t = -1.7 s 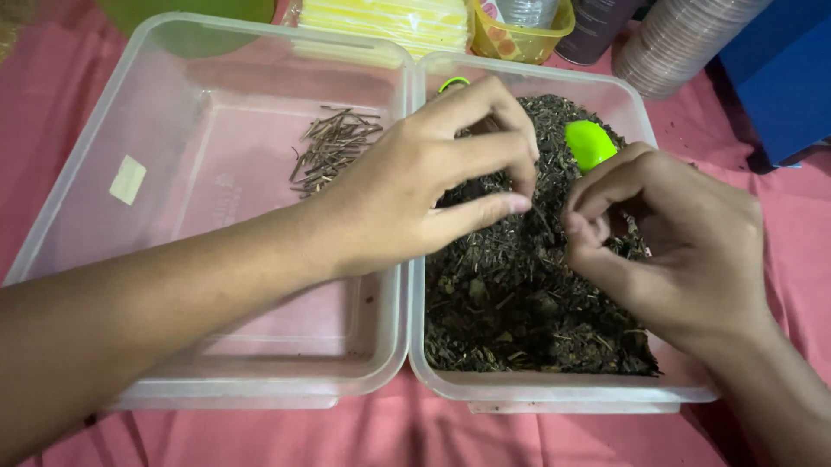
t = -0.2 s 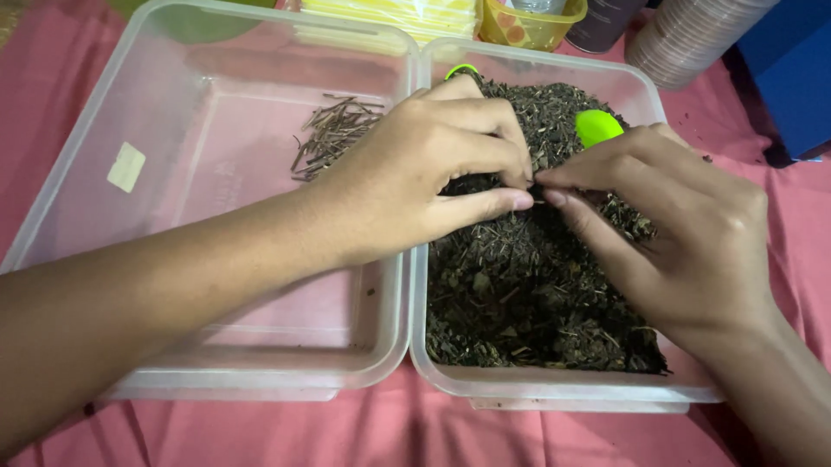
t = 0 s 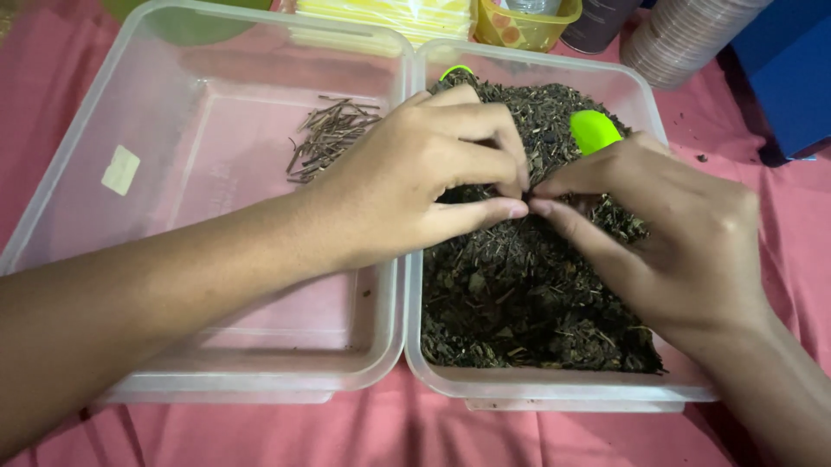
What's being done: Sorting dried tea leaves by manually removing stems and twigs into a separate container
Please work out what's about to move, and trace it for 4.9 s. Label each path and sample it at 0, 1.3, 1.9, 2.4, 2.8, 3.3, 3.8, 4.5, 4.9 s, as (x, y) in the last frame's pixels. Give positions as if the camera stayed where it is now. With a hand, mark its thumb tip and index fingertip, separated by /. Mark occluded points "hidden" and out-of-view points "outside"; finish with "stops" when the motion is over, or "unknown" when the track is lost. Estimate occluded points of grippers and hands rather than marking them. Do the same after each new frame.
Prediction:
thin brown tea stems: hidden hidden hidden hidden hidden hidden (525, 182) (544, 200) (549, 193)
left hand: (531, 214)/(511, 204) (500, 168)/(480, 163) (499, 164)/(477, 163) (502, 164)/(480, 165) (503, 174)/(477, 173) (498, 184)/(467, 177) (515, 203)/(483, 185) (525, 199)/(537, 186) (528, 182)/(531, 182)
right hand: (538, 201)/(543, 195) (499, 303)/(460, 284) (493, 317)/(505, 305) (509, 311)/(523, 291) (619, 194)/(607, 213) (520, 293)/(526, 293) (534, 320)/(537, 316) (589, 188)/(594, 162) (592, 196)/(593, 178)

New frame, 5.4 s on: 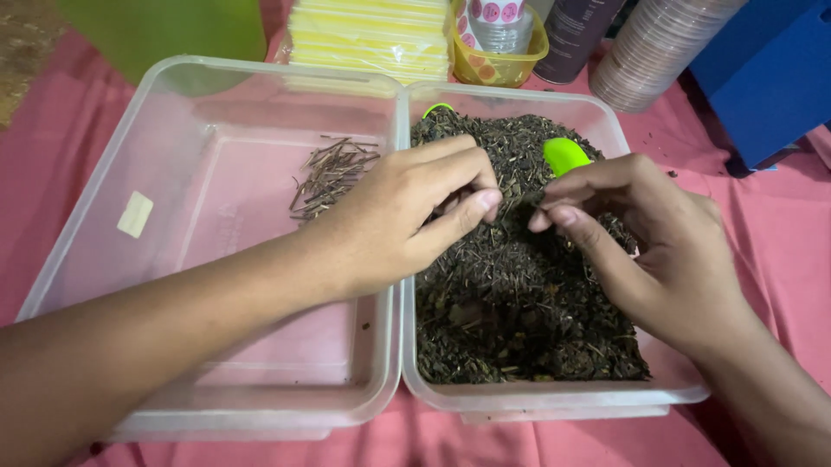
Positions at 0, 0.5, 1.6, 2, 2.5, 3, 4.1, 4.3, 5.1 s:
green plastic spoon: (567, 158) (567, 158) (567, 158) (567, 158) (567, 158) (567, 158) (592, 164) stops
thin brown tea stems: (436, 188) (362, 163) hidden hidden hidden hidden hidden hidden hidden
left hand: (497, 197)/(483, 214) (353, 165)/(361, 156) (521, 210)/(496, 167) (512, 188)/(497, 192) (495, 241)/(498, 228) (493, 223)/(502, 217) (493, 225)/(499, 233) (486, 240)/(495, 241) (502, 256)/(507, 226)
right hand: (558, 216)/(556, 192) (464, 248)/(466, 235) (560, 259)/(561, 261) (558, 250)/(524, 224) (630, 203)/(623, 148) (625, 196)/(617, 162) (620, 196)/(612, 163) (620, 195)/(612, 163) (622, 198)/(610, 178)

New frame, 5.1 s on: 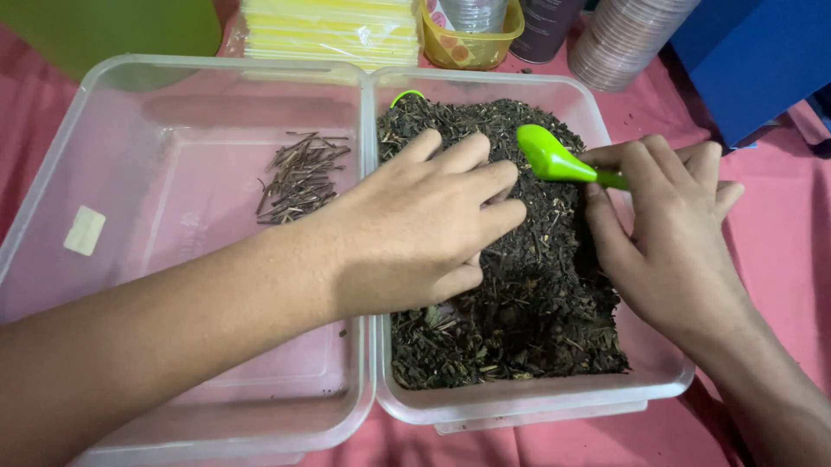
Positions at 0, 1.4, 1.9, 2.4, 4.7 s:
green plastic spoon: (560, 161) (556, 185) (570, 218) (536, 251) (556, 251)
left hand: (475, 259)/(479, 229) (499, 202)/(500, 179) (508, 198)/(498, 176) (500, 189)/(495, 165) (490, 195)/(479, 192)
right hand: (598, 192)/(585, 170) (600, 212)/(579, 189) (654, 202)/(592, 185) (606, 239)/(559, 266) (596, 228)/(583, 223)

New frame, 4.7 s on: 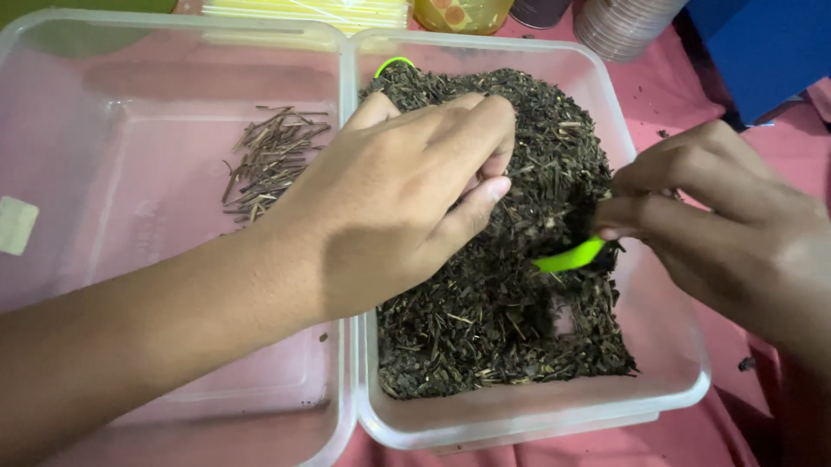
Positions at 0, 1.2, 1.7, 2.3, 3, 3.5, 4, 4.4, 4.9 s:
green plastic spoon: (574, 257) (585, 253) (598, 175) (574, 150) (567, 329) (579, 203) (613, 318) (569, 237) (596, 165)
right hand: (614, 222)/(599, 215) (630, 237)/(608, 226) (682, 122)/(652, 135) (623, 146)/(614, 126) (616, 293)/(579, 293) (623, 195)/(627, 163) (637, 272)/(631, 279) (612, 217)/(601, 201) (697, 103)/(657, 133)

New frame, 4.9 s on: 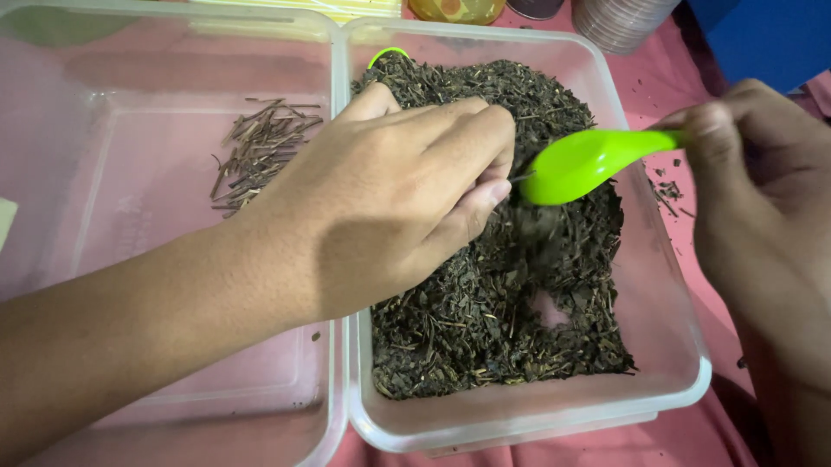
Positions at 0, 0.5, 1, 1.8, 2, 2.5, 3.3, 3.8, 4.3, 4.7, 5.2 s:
green plastic spoon: (592, 158) (555, 120) (555, 126) stops
thin brown tea stems: (521, 179) hidden hidden hidden hidden hidden hidden (543, 214) (535, 226) (530, 211) (520, 256)
left hand: (491, 178)/(473, 191) (491, 179)/(472, 189) (491, 183)/(475, 186) (511, 252)/(491, 241) (513, 240)/(474, 262) (514, 209)/(511, 238) (514, 230)/(517, 201) (524, 198)/(520, 176) (512, 189)/(488, 204) (513, 210)/(496, 197) (486, 213)/(478, 242)
right hand: (696, 95)/(654, 126) (618, 143)/(601, 101) (522, 277)/(555, 249) (584, 211)/(582, 200) (574, 244)/(576, 238) (554, 251)/(572, 246) (559, 253)/(591, 255) (561, 241)/(558, 208) (571, 253)/(565, 233) (588, 239)/(584, 238) (556, 258)/(581, 244)

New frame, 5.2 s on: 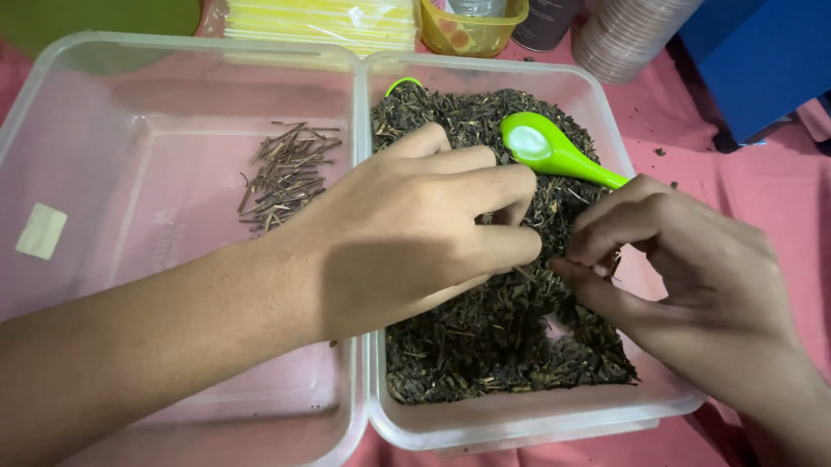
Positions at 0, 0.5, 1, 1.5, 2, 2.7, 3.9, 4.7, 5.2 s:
left hand: (494, 232)/(487, 259) (521, 264)/(485, 251) (520, 265)/(489, 255) (462, 173)/(468, 139) (234, 210)/(230, 213) (380, 187)/(374, 152) (511, 255)/(515, 236) (542, 259)/(541, 226) (552, 194)/(532, 177)
right hand: (559, 275)/(581, 262) (548, 282)/(566, 263) (552, 272)/(566, 273) (544, 295)/(544, 246) (539, 303)/(524, 277) (541, 280)/(533, 225) (553, 276)/(548, 260) (564, 258)/(566, 253) (599, 218)/(581, 206)

